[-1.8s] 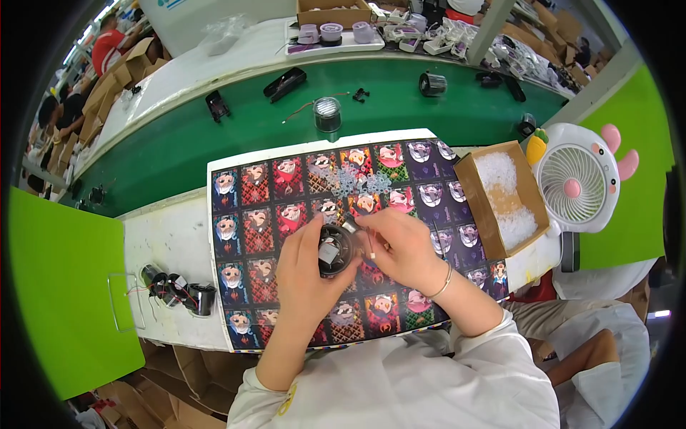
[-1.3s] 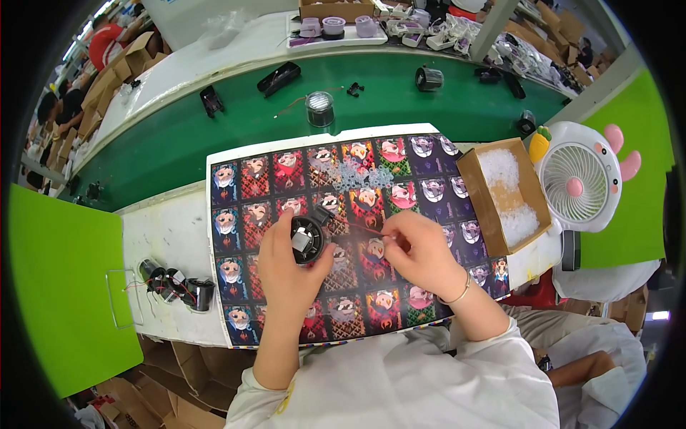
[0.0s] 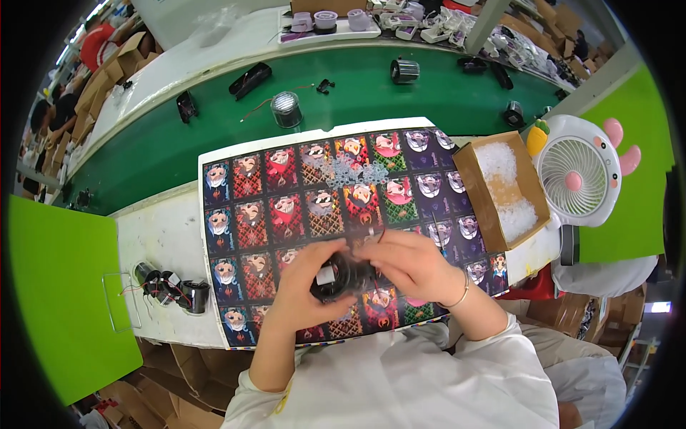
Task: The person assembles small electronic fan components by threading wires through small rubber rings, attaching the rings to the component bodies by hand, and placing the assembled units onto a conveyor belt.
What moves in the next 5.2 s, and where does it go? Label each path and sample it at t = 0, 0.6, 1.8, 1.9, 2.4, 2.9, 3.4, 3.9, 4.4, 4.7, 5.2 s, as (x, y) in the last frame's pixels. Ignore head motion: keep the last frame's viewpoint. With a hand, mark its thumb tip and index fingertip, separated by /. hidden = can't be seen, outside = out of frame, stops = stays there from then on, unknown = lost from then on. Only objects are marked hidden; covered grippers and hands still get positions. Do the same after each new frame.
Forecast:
black cylindrical fan unit with wires: (336, 276) (345, 297) (323, 280) (318, 279) (305, 264) (385, 269) (625, 301) hidden hidden hidden hidden
black cylindrical fan unit with wires: (404, 71) (404, 71) (404, 71) (404, 71) (404, 71) (404, 71) (404, 71) (404, 71) (404, 71) (349, 72) (413, 77)
left hand: (350, 297)/(342, 243) (337, 316)/(354, 261) (307, 293)/(329, 250) (307, 291)/(315, 248) (316, 280)/(293, 244) (388, 306)/(374, 241) (340, 281)/(346, 249) (331, 268)/(338, 245) (337, 223)/(343, 193) (321, 93)/(319, 62) (376, 113)/(389, 61)
right hand: (373, 264)/(360, 253) (382, 287)/(365, 280) (400, 243)/(398, 238) (397, 249)/(399, 245) (382, 247)/(382, 247) (375, 303)/(385, 235) (621, 311)/(632, 311) (595, 243)/(591, 237) (590, 217)/(583, 212) (599, 246)/(594, 241) (538, 261)/(556, 223)

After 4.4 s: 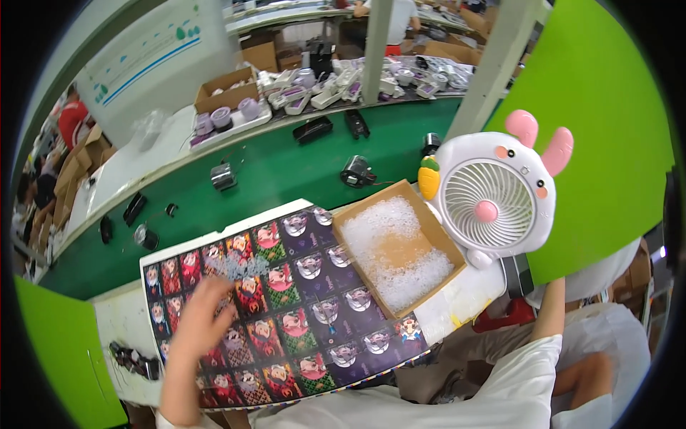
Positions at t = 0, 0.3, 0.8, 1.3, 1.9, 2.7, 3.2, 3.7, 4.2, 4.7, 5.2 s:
black cylindrical fan unit with wires: (223, 176) (219, 180) (205, 203) (227, 355) (219, 359) (238, 350) (248, 353) (256, 346) (257, 348) (255, 350) (232, 346)
small blue-handled screwdriver: (331, 323) (331, 323) (331, 323) (331, 323) (331, 323) (331, 323) (331, 323) (289, 344) (276, 329) (321, 304) (308, 308)
left hand: (230, 312)/(230, 287) (220, 195)/(213, 166) (222, 223)/(212, 178) (260, 367)/(257, 347) (259, 355)/(256, 344) (269, 347)/(269, 331) (266, 346)/(270, 323) (265, 344)/(270, 320) (266, 338)/(270, 320) (262, 342)/(269, 323) (258, 363)/(242, 353)
right hand: (550, 222)/(541, 219) (572, 246)/(565, 242) (389, 341)/(399, 297) (278, 368)/(256, 344) (259, 356)/(248, 349) (293, 320)/(292, 325) (276, 345)/(258, 338) (294, 347)/(292, 342) (286, 345)/(274, 331) (333, 305)/(330, 304) (284, 266)/(286, 262)

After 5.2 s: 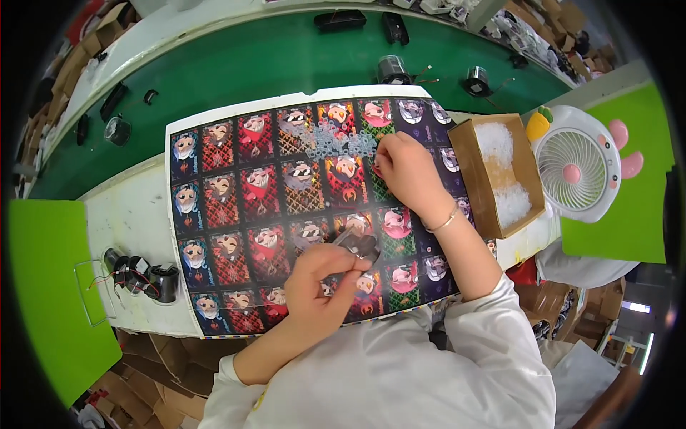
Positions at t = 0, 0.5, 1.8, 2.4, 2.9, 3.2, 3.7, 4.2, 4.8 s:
black cylindrical fan unit with wires: (356, 250) (363, 240) (366, 248) (365, 246) (369, 249) (369, 245) (194, 95) (146, 114) (146, 114)
black cylindrical fan unit with wires: (393, 71) (393, 71) (393, 71) (393, 71) (393, 71) (393, 71) (303, 74) (257, 143) (306, 251)
small blue-handled screwdriver: (425, 207) (435, 209) (435, 209) (402, 238) (383, 234) (383, 227) hidden hidden (437, 191)
small translucent rubber ring: (376, 150) (393, 257) (374, 232) hidden hidden hidden hidden hidden hidden
left hand: (352, 272)/(343, 258) (378, 259)/(385, 254) (362, 241)/(374, 217) (362, 239)/(376, 213) (366, 232)/(372, 212) (366, 231)/(372, 215) (207, 87)/(205, 82) (253, 109)/(295, 117) (347, 251)/(348, 237)
right hand: (381, 154)/(385, 151) (402, 260)/(400, 254) (388, 236)/(381, 221) (407, 239)/(410, 233) (389, 245)/(385, 230) (404, 231)/(391, 221) (309, 96)/(307, 70) (305, 178)/(289, 153) (354, 171)/(358, 168)

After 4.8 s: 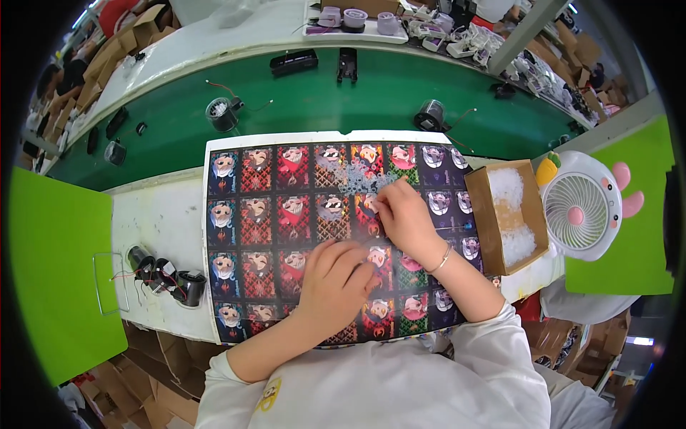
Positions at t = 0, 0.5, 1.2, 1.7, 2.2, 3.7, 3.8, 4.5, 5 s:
black cylindrical fan unit with wires: (343, 273) (362, 281) (368, 280) (375, 279) (376, 281) (377, 284) (377, 285) (368, 282) (381, 281)
small blue-handled screwdriver: (456, 231) (456, 231) (456, 231) (456, 231) (438, 229) hidden hidden (461, 236) (461, 236)
small translucent rubber ring: (374, 201) (394, 288) (409, 278) (383, 270) hidden hidden hidden hidden hidden
left hand: (369, 278)/(371, 265) (382, 288)/(380, 282) (390, 289)/(392, 274) (374, 278)/(385, 259) (372, 275)/(385, 257) (368, 266)/(374, 252) (368, 266)/(375, 252) (326, 284)/(324, 258) (402, 302)/(407, 293)
right hand: (379, 207)/(384, 205) (395, 293)/(400, 286) (411, 283)/(412, 277) (395, 266)/(386, 260) (438, 233)/(441, 219) (386, 258)/(390, 254) (386, 256)/(390, 253) (405, 271)/(379, 265) (403, 210)/(407, 207)

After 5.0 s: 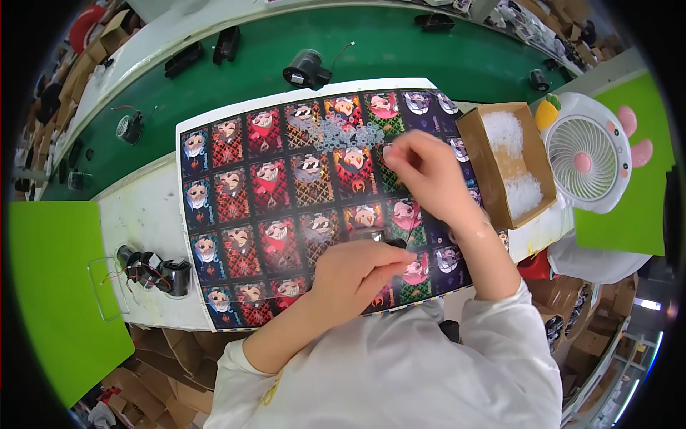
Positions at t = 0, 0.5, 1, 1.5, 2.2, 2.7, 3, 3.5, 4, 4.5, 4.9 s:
black cylindrical fan unit with wires: (370, 242) (410, 240) (422, 239) (401, 233) (393, 241) (395, 241) (398, 239) (368, 119) (346, 29) stops
black cylindrical fan unit with wires: (305, 70) (305, 70) (305, 70) (305, 70) (305, 70) (305, 70) (305, 70) (305, 70) (227, 92) (266, 290) (328, 271)
small blue-handled screwdriver: (460, 185) (460, 185) (460, 185) (460, 185) (425, 220) (407, 226) (409, 218) (435, 201) (457, 186) stops
small translucent rubber ring: (387, 151) (442, 244) (434, 234) (396, 223) hidden hidden hidden hidden hidden hidden hidden
left hand: (398, 266)/(404, 255) (421, 256)/(449, 221) (421, 251)/(428, 233) (389, 233)/(397, 206) (387, 233)/(400, 211) (388, 229)/(396, 209) (386, 221)/(397, 207) (326, 222)/(304, 174) (287, 263)/(298, 253) (258, 267)/(277, 250) (366, 275)/(382, 267)
right hand: (392, 162)/(396, 158) (439, 246)/(439, 239) (447, 234)/(446, 232) (407, 232)/(402, 218) (433, 233)/(435, 229) (408, 235)/(410, 230) (416, 220)/(413, 217) (366, 151)/(381, 93) (216, 102)/(226, 74) (320, 298)/(304, 290) (392, 127)/(377, 115)

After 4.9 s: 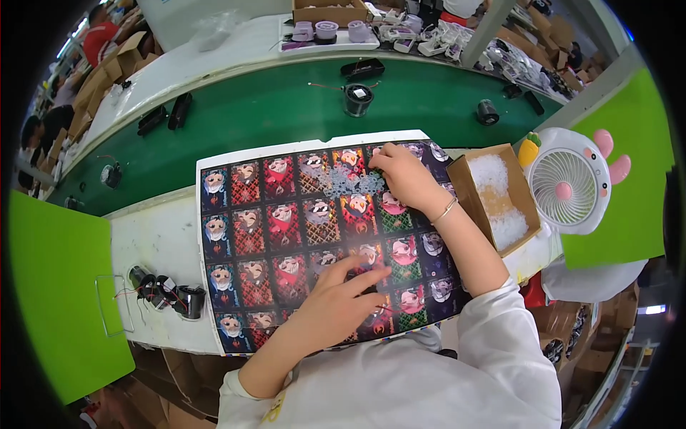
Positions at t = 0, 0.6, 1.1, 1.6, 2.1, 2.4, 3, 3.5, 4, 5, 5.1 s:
black cylindrical fan unit with wires: (338, 295) (389, 294) (397, 292) (389, 273) (383, 275) (382, 270) (386, 269) (380, 271) (362, 271) (374, 270) (374, 270)
small blue-handled screwdriver: (445, 224) (445, 224) (445, 224) (445, 224) (440, 232) (420, 250) (393, 256) (421, 248) hidden hidden hidden
small translucent rubber ring: hidden (406, 299) (401, 268) (397, 246) hidden hidden hidden hidden hidden hidden hidden
small translucent rubber ring: hidden hidden hidden hidden hidden hidden hidden hidden (384, 189) (394, 265) (397, 263)
left hand: (367, 304)/(381, 297) (398, 300)/(404, 287) (410, 296)/(416, 278) (380, 272)/(387, 251) (376, 274)/(389, 252) (375, 269)/(386, 247) (375, 261)/(383, 244) (368, 264)/(380, 246) (366, 280)/(355, 278) (380, 274)/(387, 256) (381, 275)/(389, 258)
right hand: (388, 175)/(375, 164) (413, 294)/(411, 288) (417, 279)/(417, 275) (411, 246)/(400, 241) (437, 235)/(437, 219) (420, 260)/(420, 257) (398, 271)/(392, 256) (422, 254)/(420, 237) (388, 192)/(391, 188) (400, 271)/(401, 260) (402, 271)/(402, 260)

